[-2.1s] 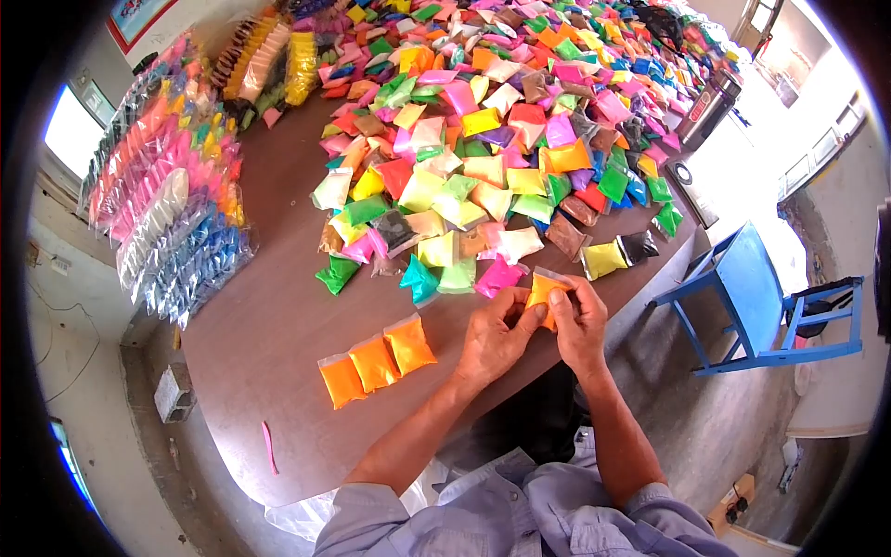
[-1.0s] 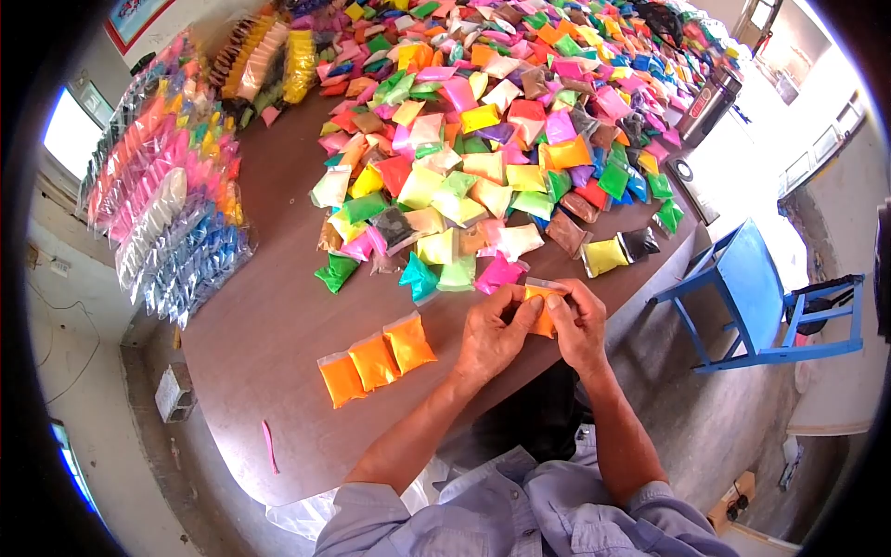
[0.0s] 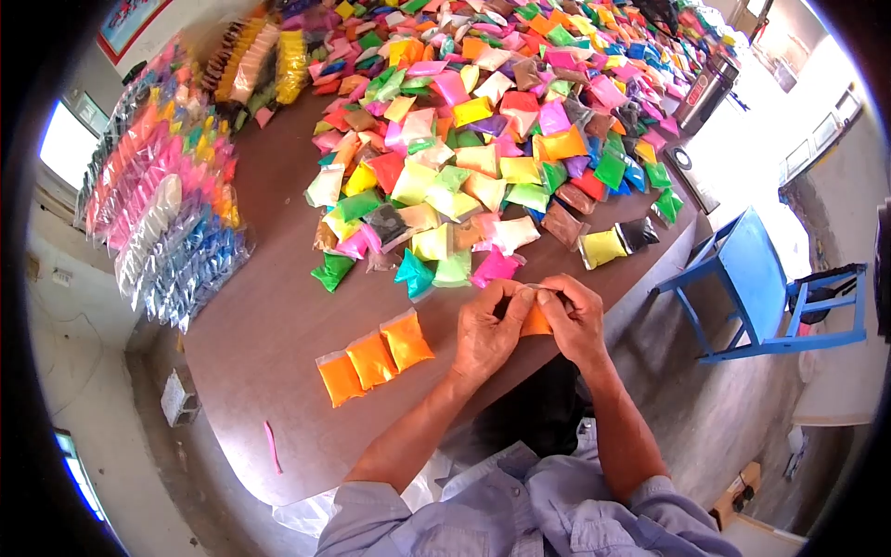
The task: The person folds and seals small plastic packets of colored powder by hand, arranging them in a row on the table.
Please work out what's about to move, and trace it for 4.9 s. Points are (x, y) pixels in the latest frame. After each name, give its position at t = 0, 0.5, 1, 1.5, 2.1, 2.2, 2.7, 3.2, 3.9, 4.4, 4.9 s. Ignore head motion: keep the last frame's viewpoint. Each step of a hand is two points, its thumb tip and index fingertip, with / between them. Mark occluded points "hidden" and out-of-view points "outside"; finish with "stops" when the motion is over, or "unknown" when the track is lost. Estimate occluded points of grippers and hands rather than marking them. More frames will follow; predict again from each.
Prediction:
orange powder packet: (536, 315) (530, 330) (487, 394) (484, 396) (489, 398) (492, 399) (497, 407) (494, 405) (493, 396) (494, 393) (498, 382)
left hand: (529, 294)/(529, 292) (527, 322)/(520, 326) (483, 403)/(476, 404) (490, 407)/(481, 396) (489, 409)/(487, 399) (495, 408)/(491, 397) (490, 405)/(487, 396) (491, 406)/(486, 395) (497, 410)/(485, 398) (501, 409)/(491, 394) (498, 405)/(484, 385)
right hand: (542, 293)/(542, 292) (543, 313)/(538, 308) (502, 386)/(500, 380) (503, 399)/(499, 388) (504, 400)/(499, 391) (506, 399)/(501, 391) (505, 402)/(502, 394) (506, 400)/(502, 393) (509, 394)/(504, 383) (509, 390)/(504, 378) (514, 383)/(514, 375)

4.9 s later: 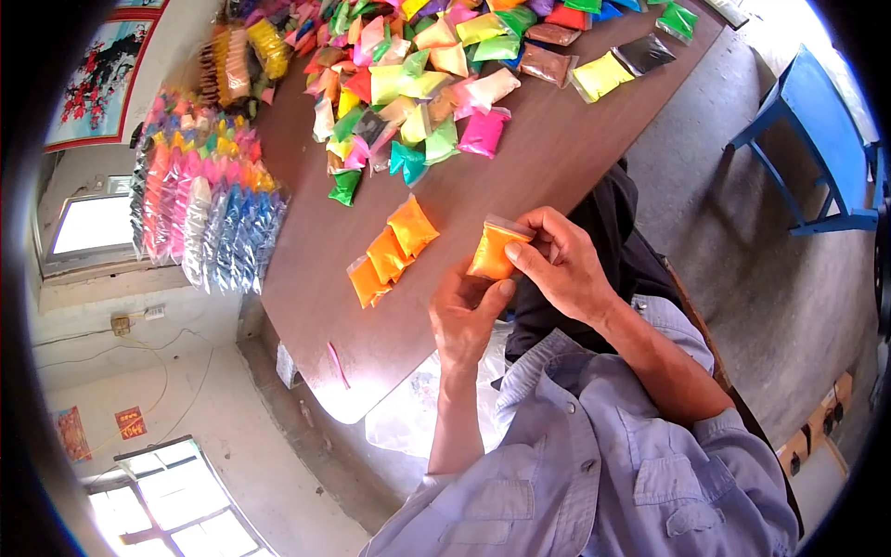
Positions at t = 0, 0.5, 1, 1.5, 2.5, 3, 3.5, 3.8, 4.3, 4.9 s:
orange powder packet: (497, 249) (497, 252) (494, 260) (494, 263) (498, 286) (499, 290) (488, 267) (503, 242) (488, 233) (493, 219)
left hand: (503, 277)/(489, 256) (497, 273)/(486, 262) (491, 272)/(486, 261) (493, 276)/(491, 266) (473, 271)/(478, 267) (477, 273)/(479, 273) (467, 258)/(473, 253) (485, 233)/(489, 228) (482, 233)/(477, 226) (496, 236)/(487, 222)
right hand: (511, 246)/(513, 238) (512, 252)/(512, 243) (508, 262)/(506, 251) (506, 264)/(503, 255) (509, 274)/(510, 268) (504, 273)/(504, 267) (488, 245)/(487, 244) (503, 215)/(504, 213) (498, 214)/(498, 211) (499, 202)/(500, 197)

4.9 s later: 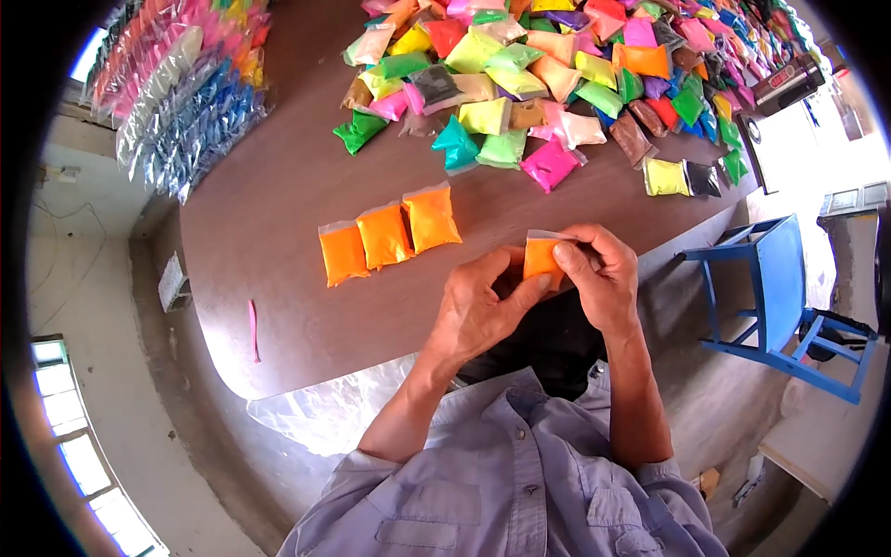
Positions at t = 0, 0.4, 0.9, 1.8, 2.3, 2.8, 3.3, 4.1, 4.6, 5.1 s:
orange powder packet: (544, 260) (538, 254) (530, 259) (533, 270) (571, 283) (580, 285) (579, 284) (574, 283) (599, 271) (594, 276)
pink plastic sculpting tool: (253, 330) (253, 330) (257, 326) (359, 313) (510, 265) (541, 251) (534, 255) (518, 264) (505, 255) (559, 272)
left hand: (544, 280)/(535, 261) (534, 276)/(522, 255) (264, 315)/(257, 316) (363, 329)/(360, 328) (527, 276)/(524, 269) (562, 257)/(561, 252) (552, 263)/(551, 258) (540, 275)/(535, 270) (523, 266)/(517, 261) (578, 280)/(576, 275)
right hand: (558, 248)/(557, 242) (552, 244)/(552, 233) (546, 243)/(557, 218) (539, 303)/(543, 288) (573, 314)/(578, 306) (574, 314)/(582, 300) (574, 314)/(582, 299) (572, 316)/(579, 305) (586, 304)/(608, 288) (603, 290)/(610, 277)

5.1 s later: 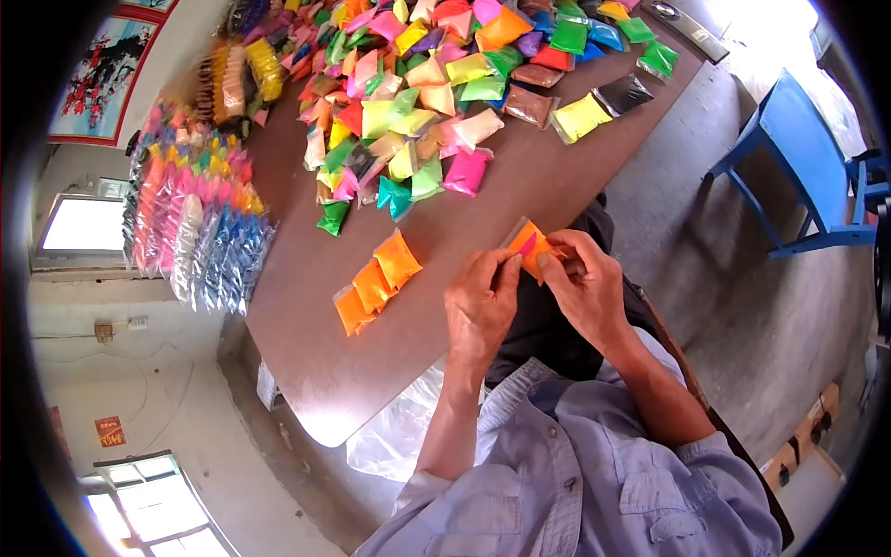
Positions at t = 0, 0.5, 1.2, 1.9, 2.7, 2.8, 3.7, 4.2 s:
pink plastic sculpting tool: (519, 256) (527, 246) (504, 238) (521, 253) (522, 213) (526, 210) (529, 233) (538, 228)
left hand: (513, 259)/(509, 255) (519, 247)/(513, 244) (500, 244)/(493, 244) (515, 259)/(510, 260) (517, 217)/(512, 215) (518, 215)/(513, 213) (521, 236)/(515, 236) (530, 231)/(524, 231)

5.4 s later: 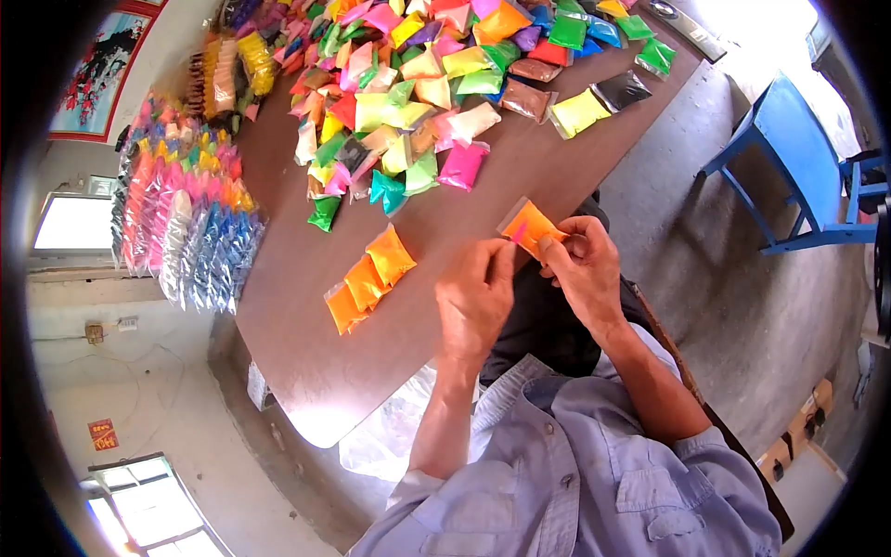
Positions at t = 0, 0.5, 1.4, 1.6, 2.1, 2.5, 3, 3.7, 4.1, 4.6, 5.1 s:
orange powder packet: (532, 230) (512, 248) (383, 342) (381, 343) (370, 341) stops
pink plastic sculpting tool: (514, 242) (409, 287) (298, 338) (299, 337) (300, 334) (304, 334) (299, 329) (301, 332) (309, 339) stops
orange powder packet: (501, 22) (501, 22) (501, 22) (501, 22) (501, 22) (501, 22) (501, 22) (493, 82) (488, 202) (512, 175) (521, 165)
left hand: (509, 247)/(500, 246) (406, 296)/(403, 298) (299, 338)/(304, 340) (299, 337)/(305, 339) (302, 338)/(307, 338) (305, 337)/(303, 337) (301, 333)/(302, 332) (302, 337)/(301, 337) (262, 361)/(265, 358) (503, 160)/(509, 162) (512, 142)/(517, 146)
right hand: (543, 240)/(556, 232) (525, 263)/(541, 251) (397, 362)/(397, 342) (393, 364)/(375, 340) (384, 358)/(367, 340) (399, 346)/(388, 326) (531, 38)/(537, 22) (493, 90)/(502, 79) (491, 209)/(498, 198) (520, 164)/(515, 164) (532, 138)/(532, 147)

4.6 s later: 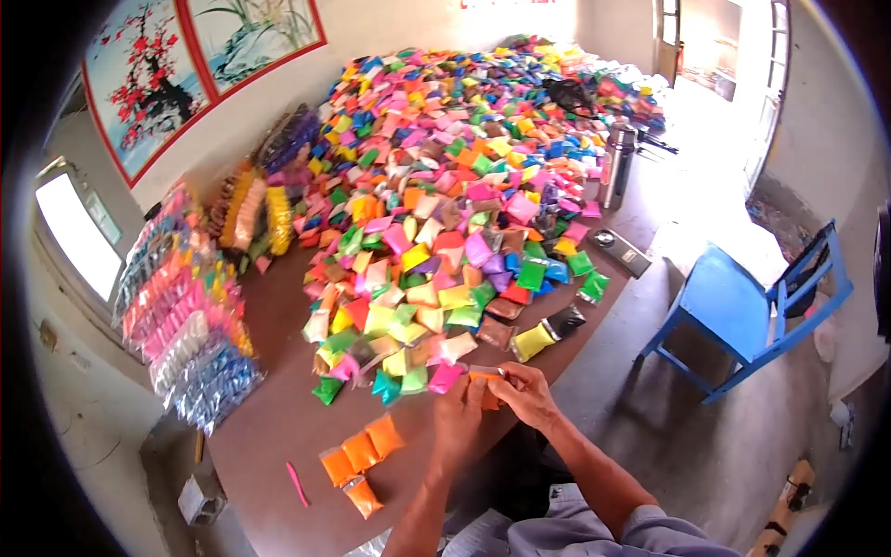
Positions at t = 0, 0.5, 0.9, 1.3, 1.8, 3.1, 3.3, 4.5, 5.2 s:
orange powder packet: (484, 389) (490, 381) (485, 385) (493, 374) (493, 374) (487, 379) (491, 380) (493, 375) (497, 369)
right hand: (491, 382)/(487, 381) (500, 364)/(499, 369) (492, 367)/(494, 370) (500, 363)/(501, 365) (499, 363)/(501, 360) (492, 369)/(495, 369) (493, 370)/(497, 368) (503, 361)/(502, 361) (506, 361)/(505, 358)

